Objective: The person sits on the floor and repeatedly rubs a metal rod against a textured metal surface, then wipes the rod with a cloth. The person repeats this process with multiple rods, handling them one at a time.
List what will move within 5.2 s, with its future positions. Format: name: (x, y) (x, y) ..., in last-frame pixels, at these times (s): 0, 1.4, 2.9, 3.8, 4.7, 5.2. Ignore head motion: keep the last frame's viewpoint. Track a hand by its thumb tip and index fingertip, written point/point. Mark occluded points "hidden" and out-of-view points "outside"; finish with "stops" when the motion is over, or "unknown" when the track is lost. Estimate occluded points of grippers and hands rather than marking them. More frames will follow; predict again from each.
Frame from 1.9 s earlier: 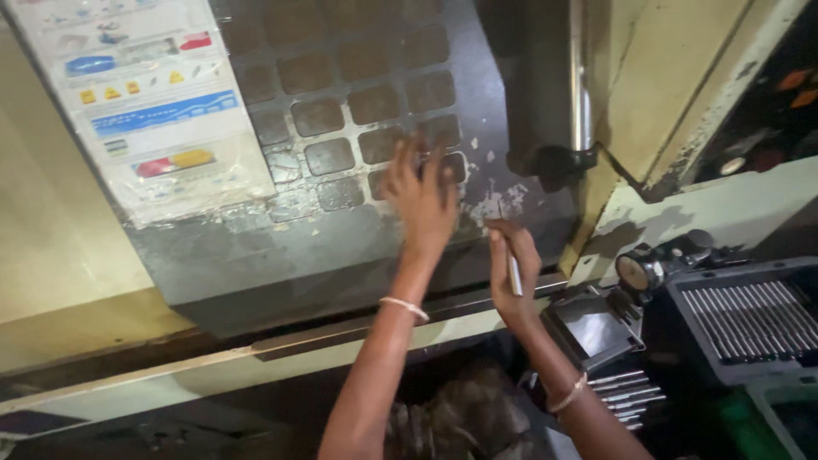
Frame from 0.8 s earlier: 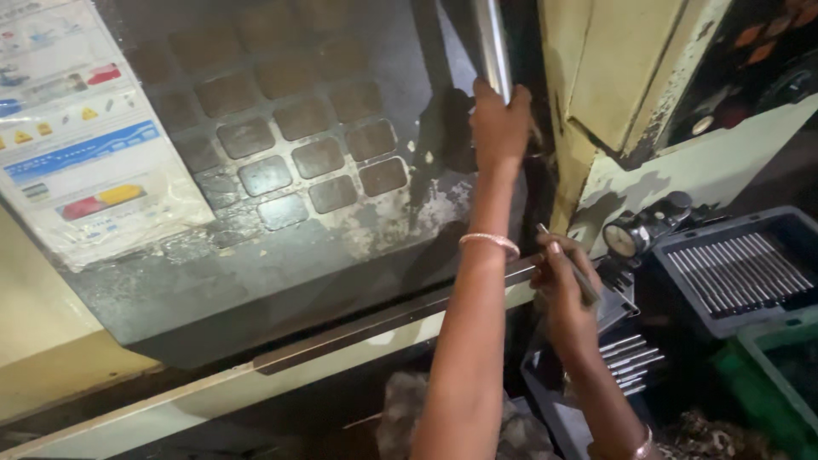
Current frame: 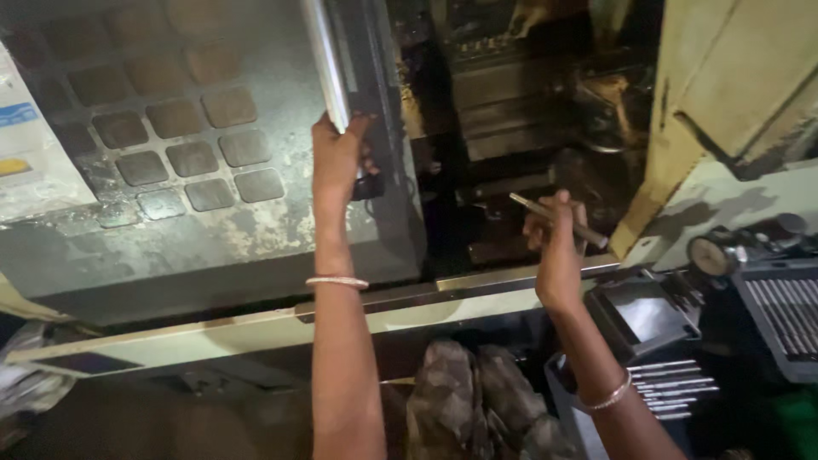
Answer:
grey sliding machine door with grid window: (120, 129) outside (2, 135) stops
steel rod: (559, 220) (386, 117) (363, 116) (360, 115) (348, 124) (348, 124)
steel rod: hidden hidden (399, 117) (393, 111) outside (384, 69)
left hand: (365, 115)/(364, 116) (242, 130)/(227, 138) (247, 128)/(234, 137) (241, 129)/(233, 144) (246, 132)/(234, 148) (246, 126)/(234, 139)
right hand: (564, 195)/(542, 204) (423, 97)/(412, 106) (385, 117)/(392, 115) (377, 114)/(386, 107) outside (396, 87)/(378, 53)

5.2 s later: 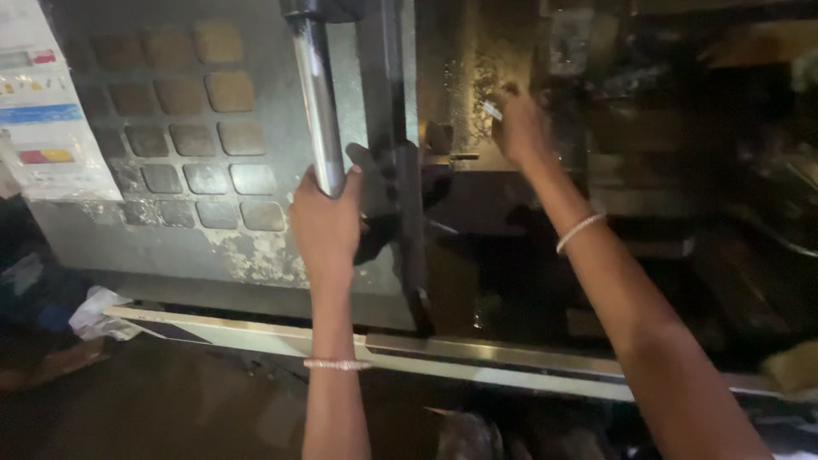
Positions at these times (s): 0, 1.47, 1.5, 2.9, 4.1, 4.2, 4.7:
grey sliding machine door with grid window: (146, 138) (214, 152) (218, 152) (401, 161) (389, 170) stops
steel rod: (495, 112) outside outside outside (702, 427) (694, 426) (718, 421)
left hand: (353, 166)/(339, 174) (346, 187)/(338, 192) (351, 187)/(343, 192) (745, 224)/(691, 169) (733, 235)/(703, 220) (732, 235)/(702, 218) (736, 229)/(699, 215)
right hand: (504, 132)/(492, 96) outside outside outside (664, 424)/(672, 414) (662, 432)/(667, 426) (680, 422)/(690, 427)

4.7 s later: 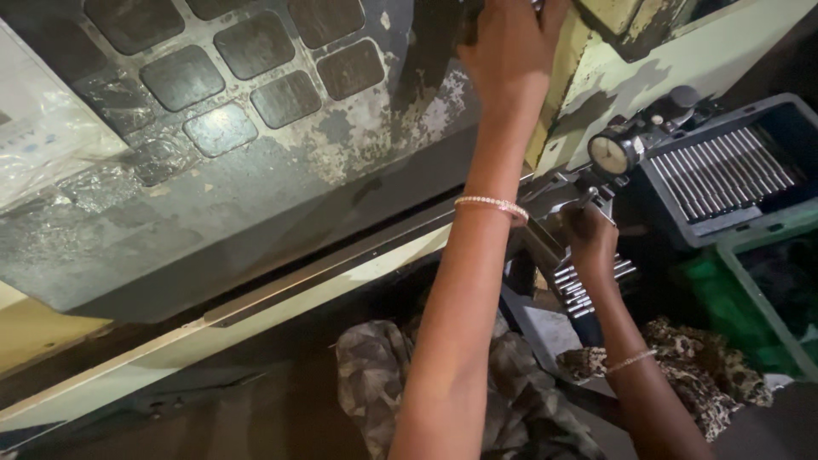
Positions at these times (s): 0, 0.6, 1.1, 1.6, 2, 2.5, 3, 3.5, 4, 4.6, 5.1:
grey sliding machine door with grid window: (134, 19) (132, 9) (135, 8) (125, 10) (156, 113) stops
steel rod: (588, 198) (590, 186) (601, 195) (596, 194) (583, 191) (477, 319) (474, 277) (448, 303) (441, 311) (445, 312) (477, 315)
small slotted metal gauge plate: hidden hidden hidden hidden hidden (457, 283) (439, 298) (446, 316) (446, 311) (443, 321) (406, 302)
metal gauge plate with round cutout: hidden hidden hidden hidden hidden hidden (450, 340) (435, 358) (429, 350) (423, 362) (412, 354)
left hand: outside outside outside outside (507, 155)/(487, 131) (423, 291)/(439, 287) (438, 298)/(459, 303) (425, 301)/(446, 317) (426, 304)/(449, 316) (425, 310)/(443, 326) (384, 301)/(407, 300)
right hand: (564, 214)/(572, 214) (570, 203)/(575, 190) (584, 211)/(585, 204) (611, 198)/(621, 191) (603, 214)/(608, 200) (474, 295)/(485, 286) (454, 295)/(461, 301) (471, 318)/(468, 300) (473, 334)/(463, 318) (472, 332)/(459, 332) (467, 341)/(465, 327)

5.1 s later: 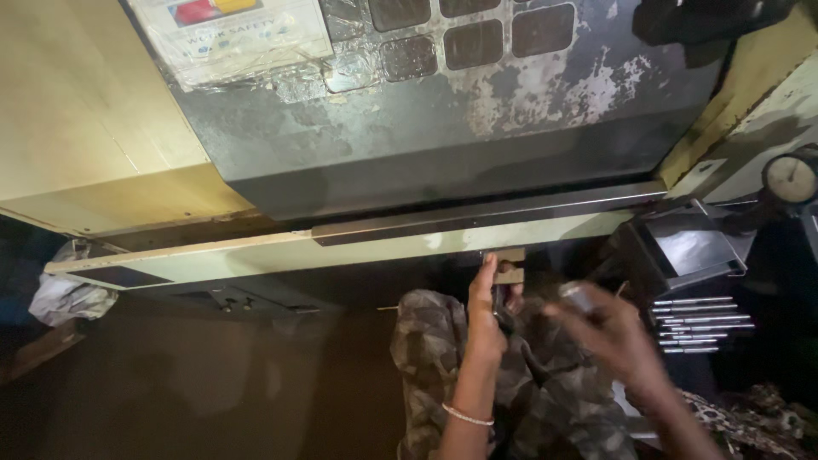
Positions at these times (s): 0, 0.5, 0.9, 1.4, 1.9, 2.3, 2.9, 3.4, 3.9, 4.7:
steel rod: (578, 298) (538, 320) (624, 264) (579, 258) (538, 273) (528, 286) (542, 294) (575, 268) (540, 297) (742, 213)
small slotted metal gauge plate: (509, 266) (506, 258) (488, 279) (539, 338) (516, 329) (509, 341) (519, 326) (533, 324) (518, 294) (624, 275)
metal gauge plate with round cutout: (502, 316) (523, 297) (567, 286) (556, 294) (539, 277) (536, 289) (544, 286) (540, 284) (526, 282) hidden
left hand: (490, 259)/(509, 266) (495, 260)/(503, 245) (465, 257)/(481, 260) (546, 274)/(556, 292) (519, 259)/(538, 292) (530, 266)/(543, 302) (524, 265)/(532, 292) (517, 255)/(537, 273) (497, 243)/(521, 249) (608, 271)/(611, 252)
right hand: (561, 319)/(561, 306) (537, 326)/(533, 303) (592, 275)/(578, 284) (563, 272)/(561, 285) (559, 287)/(561, 276) (552, 300)/(538, 311) (538, 320)/(541, 293) (556, 274)/(566, 274) (535, 293)/(541, 277) (739, 226)/(752, 223)

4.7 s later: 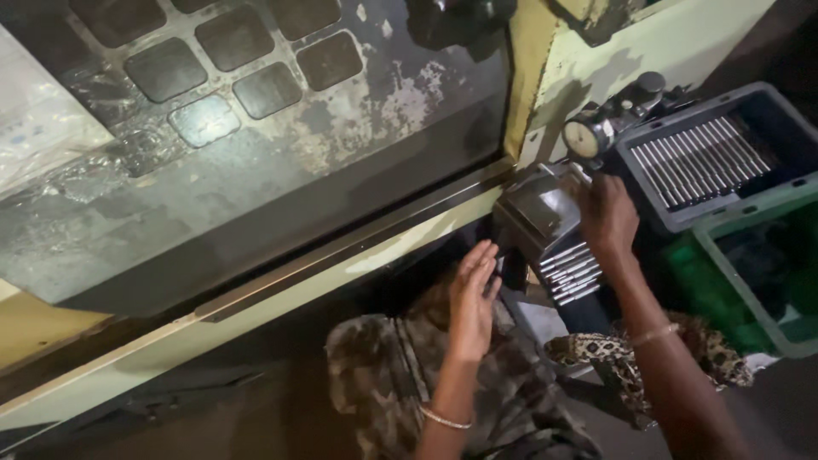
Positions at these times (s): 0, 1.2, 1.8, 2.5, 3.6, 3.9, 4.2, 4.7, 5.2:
steel rod: (582, 176) (585, 251) (585, 251) hidden hidden hidden hidden hidden hidden
steel rod: hidden hidden hidden (595, 248) (531, 302) (496, 222) (407, 150) (320, 59) (322, 65)
left hand: (483, 267)/(484, 245) (526, 277)/(532, 273) (558, 279)/(549, 268) (488, 265)/(516, 253) (497, 431)/(466, 331) (314, 287)/(249, 248) (285, 108)/(221, 59) (265, 39)/outside (272, 51)/(210, 4)
right hand: (580, 191)/(589, 185) (629, 199)/(640, 204) (611, 251)/(626, 249) (566, 253)/(572, 243) (513, 251)/(507, 276) (504, 225)/(491, 218) (379, 125)/(367, 106) (307, 51)/(288, 6) (311, 58)/(288, 17)

